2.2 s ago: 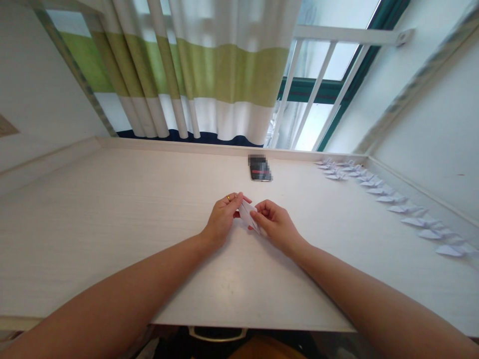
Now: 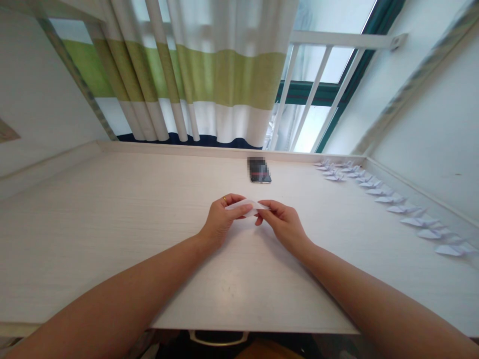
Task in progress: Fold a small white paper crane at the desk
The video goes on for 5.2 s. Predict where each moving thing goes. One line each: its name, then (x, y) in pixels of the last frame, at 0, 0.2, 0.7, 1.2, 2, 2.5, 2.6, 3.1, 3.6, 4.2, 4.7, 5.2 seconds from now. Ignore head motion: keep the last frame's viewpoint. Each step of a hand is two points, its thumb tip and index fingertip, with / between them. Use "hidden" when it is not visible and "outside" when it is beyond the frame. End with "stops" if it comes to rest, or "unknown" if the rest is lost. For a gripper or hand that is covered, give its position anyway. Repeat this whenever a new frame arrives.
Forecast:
small folded white paper: (249, 206) (249, 206) (248, 205) (245, 204) (246, 207) (245, 209) (246, 209) (251, 212) (254, 215) (250, 226) (252, 225) (253, 218)
left hand: (251, 205)/(246, 202) (253, 204)/(248, 198) (250, 202)/(245, 196) (248, 200)/(242, 195) (250, 204)/(243, 199) (254, 208)/(246, 203) (255, 211)/(248, 205) (251, 203)/(250, 205) (249, 218)/(256, 202) (256, 234)/(260, 212) (254, 232)/(253, 212) (244, 234)/(244, 214)
right hand: (259, 208)/(253, 209) (260, 208)/(251, 204) (265, 206)/(254, 201) (269, 198)/(259, 201) (261, 212)/(259, 210) (253, 211)/(254, 219) (251, 214)/(254, 224) (258, 214)/(260, 219) (264, 216)/(265, 215) (245, 237)/(246, 211) (249, 237)/(255, 212) (266, 233)/(265, 215)

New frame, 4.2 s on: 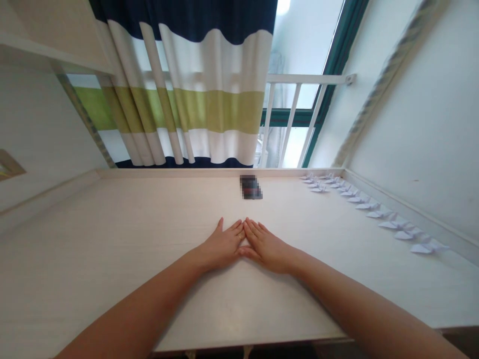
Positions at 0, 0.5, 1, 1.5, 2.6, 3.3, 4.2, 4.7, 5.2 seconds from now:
small folded white paper: (244, 241) (246, 240) (247, 233) (249, 233) (251, 230) (250, 227) (249, 232) stops
left hand: (250, 249)/(253, 228) (248, 247)/(247, 227) (239, 250)/(238, 230) (241, 225)/(237, 229) (252, 234)/(249, 227) (248, 227)/(249, 221) (247, 229)/(250, 230) (247, 231)/(252, 233) (247, 232)/(251, 235)
right hand: (240, 252)/(240, 227) (244, 252)/(248, 227) (259, 247)/(258, 230) (259, 248)/(259, 230) unknown

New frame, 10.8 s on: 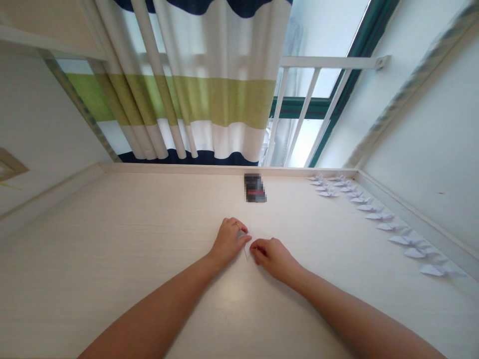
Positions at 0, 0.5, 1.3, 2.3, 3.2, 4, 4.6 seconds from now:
left hand: (249, 236)/(248, 232) (254, 241)/(251, 241) (250, 243)/(255, 246) stops
right hand: (255, 249)/(253, 258) (255, 249)/(254, 241) (253, 252)/(253, 251) (254, 249)/(255, 250) stops

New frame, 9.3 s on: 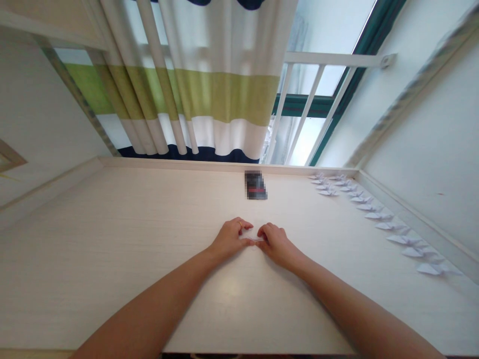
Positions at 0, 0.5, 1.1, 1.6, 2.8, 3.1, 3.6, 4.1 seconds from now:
left hand: (254, 242)/(254, 229) (254, 245)/(253, 239) (257, 238)/(252, 237) (251, 233)/(253, 235) (247, 234)/(251, 234) (249, 237)/(251, 240) stops
right hand: (257, 240)/(259, 238) (259, 244)/(259, 242) (258, 237)/(260, 236) (260, 235)/(255, 237) (256, 244)/(252, 245) (255, 245)/(252, 247) (254, 243)/(251, 246) (252, 237)/(252, 241)

